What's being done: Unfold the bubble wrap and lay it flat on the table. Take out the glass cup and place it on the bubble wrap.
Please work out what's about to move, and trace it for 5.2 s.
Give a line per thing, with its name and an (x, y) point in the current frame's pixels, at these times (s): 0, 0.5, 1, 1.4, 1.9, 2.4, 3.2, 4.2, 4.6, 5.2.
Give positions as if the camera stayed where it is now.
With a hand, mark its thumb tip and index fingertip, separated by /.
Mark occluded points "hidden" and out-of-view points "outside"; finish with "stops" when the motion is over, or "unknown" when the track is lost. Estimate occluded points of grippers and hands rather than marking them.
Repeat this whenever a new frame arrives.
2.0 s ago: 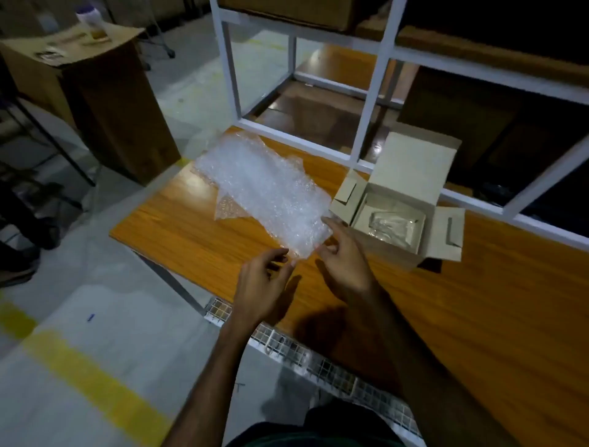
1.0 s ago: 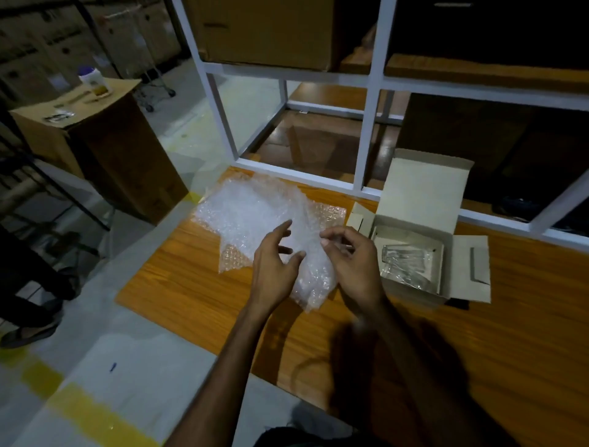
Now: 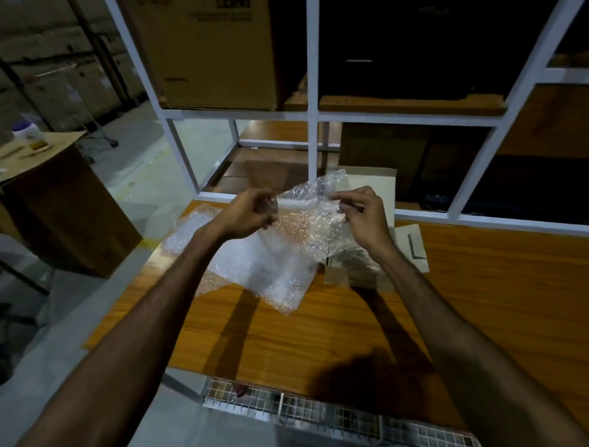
bubble wrap sheet: (299, 221) (366, 280) (431, 331) (442, 334) (438, 342) (443, 342) (437, 344) (400, 342) stops
left hand: (275, 216)/(275, 213) (311, 257)/(316, 265) (352, 324)/(356, 325) (322, 310)/(322, 314) (324, 317)/(318, 317) (428, 338)/(409, 308) (366, 334)/(330, 304) (332, 355)/(316, 353) (327, 357)/(314, 347) (328, 357)/(313, 345)
right hand: (342, 204)/(330, 196) (429, 239)/(420, 217) (506, 292)/(497, 273) (527, 313)/(516, 300) (523, 327)/(513, 311) (450, 332)/(443, 306) (480, 326)/(485, 298) (397, 256)/(394, 253) (362, 263)/(347, 257) (370, 254)/(371, 255)

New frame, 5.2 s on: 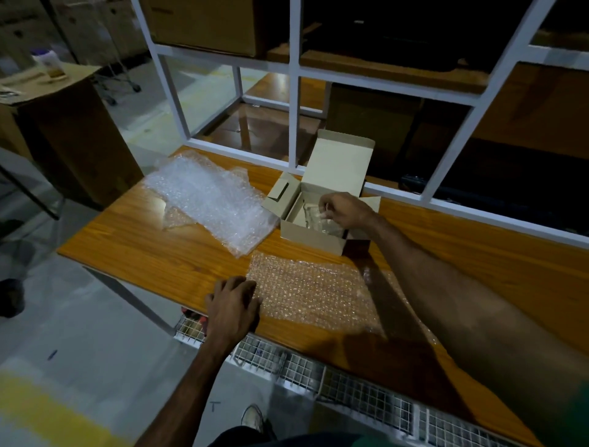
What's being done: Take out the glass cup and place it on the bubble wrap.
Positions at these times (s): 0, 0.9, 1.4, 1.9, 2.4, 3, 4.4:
bubble wrap sheet: (324, 295) (344, 300) (348, 300) (343, 298) (351, 295) (355, 295) (370, 301)
clear glass cup: (321, 219) (319, 238) (283, 276) (272, 281) (270, 281) (271, 283) (298, 276)
left hand: (259, 296)/(252, 286) (257, 297)/(253, 307) (247, 290)/(239, 276) (239, 298)/(236, 280) (254, 287)/(243, 278) (254, 291)/(260, 276) (303, 291)/(298, 287)
right hand: (322, 215)/(323, 216) (336, 237)/(330, 238) (291, 262)/(286, 264) (268, 265)/(266, 270) (267, 262)/(264, 268) (266, 264)/(265, 266) (313, 266)/(305, 269)

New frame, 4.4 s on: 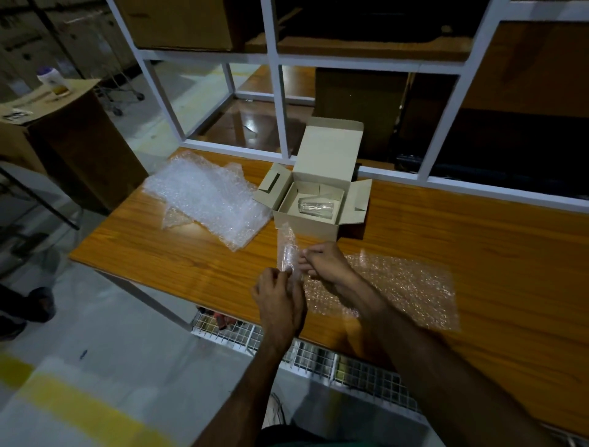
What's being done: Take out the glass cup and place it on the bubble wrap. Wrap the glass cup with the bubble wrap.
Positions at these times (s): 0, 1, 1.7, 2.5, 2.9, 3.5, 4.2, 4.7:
bubble wrap sheet: (364, 284) (368, 282) (372, 280) (383, 283) (388, 288) (395, 290) (401, 295) (411, 299)
clear glass cup: (291, 265) (304, 262) (307, 260) (326, 264) (341, 270) (350, 273) (367, 282) (388, 297)
left hand: (296, 278)/(291, 275) (313, 274)/(293, 266) (316, 279)/(297, 272) (325, 284)/(320, 276) (331, 285)/(335, 278) (352, 284)/(341, 275) (371, 297)/(357, 283) (370, 304)/(372, 307)
right hand: (304, 253)/(298, 257) (357, 309)/(325, 295) (348, 305)/(334, 298) (361, 304)/(352, 299) (382, 308)/(371, 302) (386, 317)/(380, 304) (403, 322)/(395, 310) (417, 330)/(412, 318)

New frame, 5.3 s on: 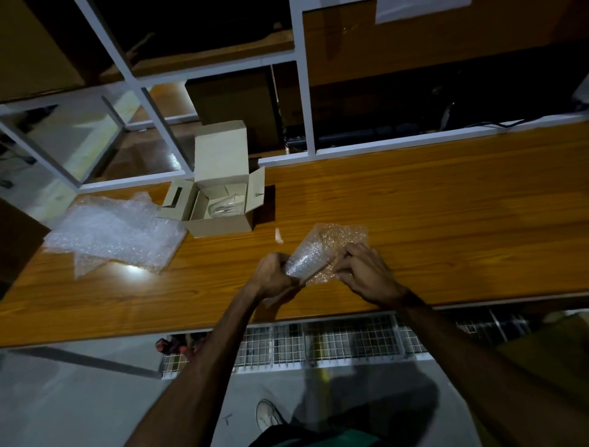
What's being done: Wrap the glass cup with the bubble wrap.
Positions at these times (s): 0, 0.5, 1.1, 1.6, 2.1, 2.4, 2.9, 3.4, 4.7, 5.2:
bubble wrap sheet: (318, 255) (308, 243) (303, 246) (300, 236) (300, 232) (291, 235) (285, 230) (280, 233) (282, 231) (281, 219)
clear glass cup: (306, 261) (301, 249) (304, 244) (301, 242) (300, 234) (291, 234) (285, 229) (280, 232) (282, 229) (281, 217)
left hand: (300, 281)/(296, 265) (300, 271)/(297, 258) (306, 262)/(306, 246) (304, 258)/(301, 236) (305, 249)/(297, 224) (297, 242)/(290, 219) (292, 242)/(284, 217) (286, 242)/(279, 218) (290, 231)/(274, 198) (288, 219)/(273, 188)
right hand: (336, 276)/(335, 276) (342, 236)/(333, 235) (300, 206)/(301, 191) (294, 220)/(324, 145) (299, 205)/(298, 181) (299, 207)/(288, 209) (294, 203)/(291, 205) (289, 207)/(278, 205) (286, 232)/(277, 207) (283, 213)/(285, 191)

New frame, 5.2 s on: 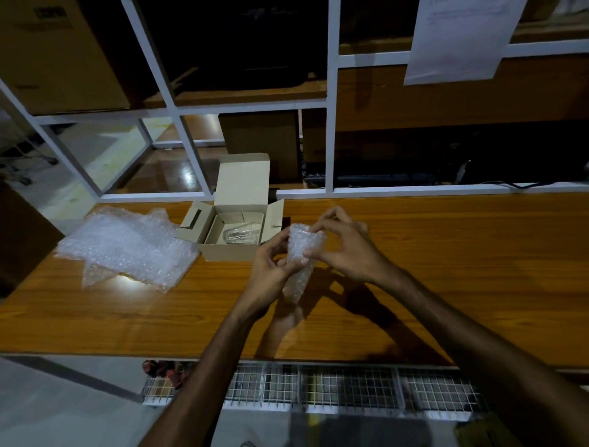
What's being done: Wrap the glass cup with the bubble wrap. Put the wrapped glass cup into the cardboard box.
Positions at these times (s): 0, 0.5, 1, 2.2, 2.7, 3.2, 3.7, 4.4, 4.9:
bubble wrap sheet: (301, 258) (301, 264) (309, 243) (285, 250) (252, 241) (233, 228) (237, 236) (239, 241) (232, 237)
clear glass cup: (301, 255) (302, 260) (310, 242) (286, 250) (252, 241) (234, 228) (238, 236) (239, 241) (233, 237)
left hand: (309, 259)/(296, 226) (314, 258)/(297, 229) (288, 262)/(282, 251) (262, 255)/(262, 246) (236, 240)/(236, 230) (217, 224)/(218, 220) (221, 236)/(221, 226) (224, 238)/(225, 235) (206, 230)/(209, 226)
right hand: (304, 252)/(307, 231) (307, 248)/(305, 249) (330, 231)/(320, 235) (304, 242)/(291, 246) (267, 234)/(258, 242) (243, 222)/(244, 230) (245, 234)/(252, 237) (242, 239)/(250, 228) (252, 226)/(250, 224)

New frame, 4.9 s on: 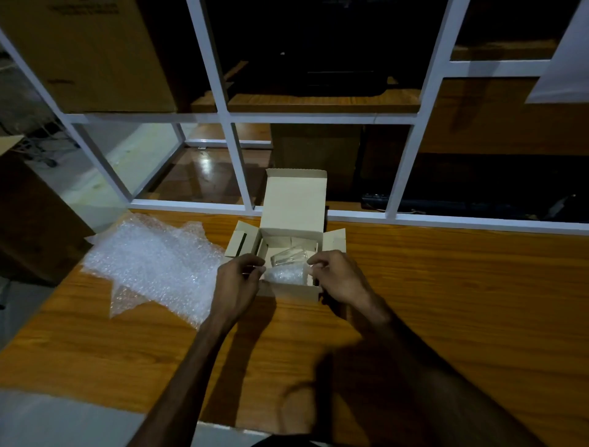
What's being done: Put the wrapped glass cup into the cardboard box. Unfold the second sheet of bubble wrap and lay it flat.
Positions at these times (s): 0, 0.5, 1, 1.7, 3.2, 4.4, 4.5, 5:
bubble wrap sheet: (158, 266) (158, 266) (169, 260) (164, 263) (235, 289) (368, 342) (365, 340) (362, 340)
left hand: (258, 266)/(261, 261) (210, 351)/(214, 348) (208, 319)/(197, 294) (175, 289)/(179, 289) (225, 339)/(228, 302) (356, 364)/(350, 339) (366, 360)/(365, 333) (314, 346)/(293, 308)
right hand: (313, 266)/(309, 261) (281, 326)/(275, 332) (252, 342)/(245, 342) (214, 331)/(208, 328) (312, 337)/(301, 297) (411, 351)/(408, 330) (373, 355)/(373, 325) (442, 358)/(457, 329)

